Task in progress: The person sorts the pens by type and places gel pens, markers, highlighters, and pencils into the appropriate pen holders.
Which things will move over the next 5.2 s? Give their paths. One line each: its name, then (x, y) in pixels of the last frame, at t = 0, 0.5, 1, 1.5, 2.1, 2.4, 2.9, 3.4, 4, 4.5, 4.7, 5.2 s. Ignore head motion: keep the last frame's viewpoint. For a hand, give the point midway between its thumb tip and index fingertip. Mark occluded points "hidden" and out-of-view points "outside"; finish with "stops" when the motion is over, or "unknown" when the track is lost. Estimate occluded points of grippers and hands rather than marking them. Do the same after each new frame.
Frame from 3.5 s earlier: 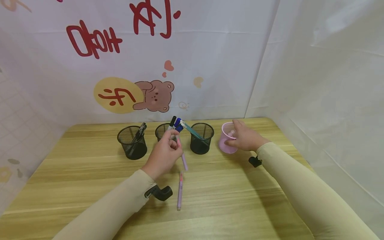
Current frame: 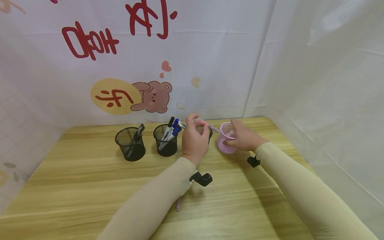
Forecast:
pink-purple highlighter: (208, 126) (213, 125) (218, 127) (222, 130) (224, 134) hidden hidden hidden hidden hidden hidden hidden
pink-purple highlighter: (179, 203) (179, 203) (179, 203) (179, 203) (179, 203) (179, 203) (179, 203) (179, 203) (179, 203) (179, 203) (176, 194) (172, 196)
left hand: (203, 119) (208, 118) (210, 118) (215, 120) (219, 124) (220, 125) (220, 131) (203, 147) (181, 167) (180, 179) stops

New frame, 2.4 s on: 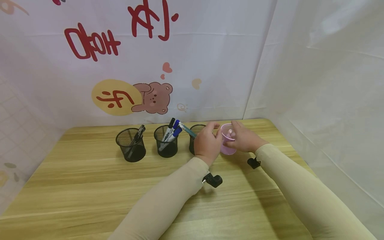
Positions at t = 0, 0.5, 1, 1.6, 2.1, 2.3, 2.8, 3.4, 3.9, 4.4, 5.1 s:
pink-purple highlighter: (180, 200) (180, 200) (180, 200) (180, 200) (180, 200) (179, 193) (175, 195) (174, 195) (174, 195) (173, 197) (182, 175)
left hand: (221, 127) (220, 132) (204, 148) (181, 167) (181, 180) (182, 182) (182, 182) (181, 184) (181, 184) (180, 183) (186, 158)

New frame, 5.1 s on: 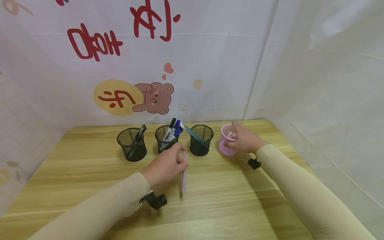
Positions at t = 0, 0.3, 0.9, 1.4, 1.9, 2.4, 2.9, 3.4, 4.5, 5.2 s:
pink-purple highlighter: (184, 173) (187, 161) (193, 146) (196, 137) (202, 129) (208, 125) (214, 127) (218, 129) hidden hidden
left hand: (187, 158) (189, 148) (189, 134) (189, 125) (195, 120) (203, 119) (209, 120) (212, 122) (220, 129) (224, 139)

